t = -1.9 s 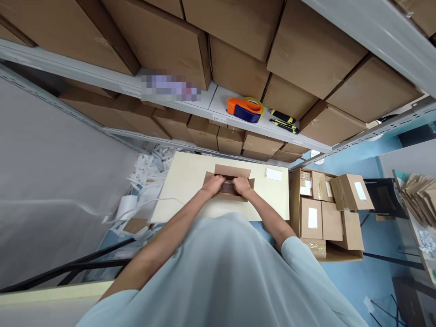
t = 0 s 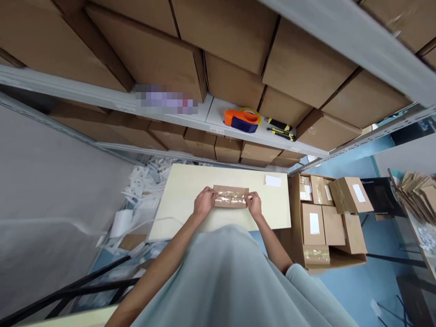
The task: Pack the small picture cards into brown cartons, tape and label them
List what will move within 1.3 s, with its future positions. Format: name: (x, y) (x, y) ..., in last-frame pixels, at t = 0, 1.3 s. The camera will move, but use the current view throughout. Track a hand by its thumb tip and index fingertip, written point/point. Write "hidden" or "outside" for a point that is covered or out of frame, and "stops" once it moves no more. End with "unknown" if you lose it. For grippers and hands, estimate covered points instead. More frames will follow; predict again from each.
small brown carton: (230, 197) (216, 207)
left hand: (214, 195)/(217, 197) (208, 157)/(215, 155)
right hand: (246, 198)/(244, 199) (237, 140)/(240, 132)

